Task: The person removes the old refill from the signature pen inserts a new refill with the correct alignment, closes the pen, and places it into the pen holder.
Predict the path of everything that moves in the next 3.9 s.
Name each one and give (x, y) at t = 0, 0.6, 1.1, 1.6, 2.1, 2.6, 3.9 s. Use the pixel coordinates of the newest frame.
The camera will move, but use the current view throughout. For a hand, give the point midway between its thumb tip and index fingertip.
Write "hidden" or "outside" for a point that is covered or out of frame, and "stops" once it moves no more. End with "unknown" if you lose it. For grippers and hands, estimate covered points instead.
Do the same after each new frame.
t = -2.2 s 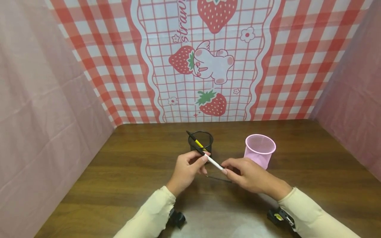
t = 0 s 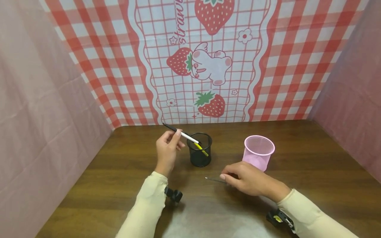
white pen with black cap: (182, 134) (187, 136) (192, 139) (194, 142) (197, 144) (198, 146) (195, 149)
left hand: (185, 131) (190, 133) (195, 136) (195, 139) (199, 140) (201, 139) (196, 134)

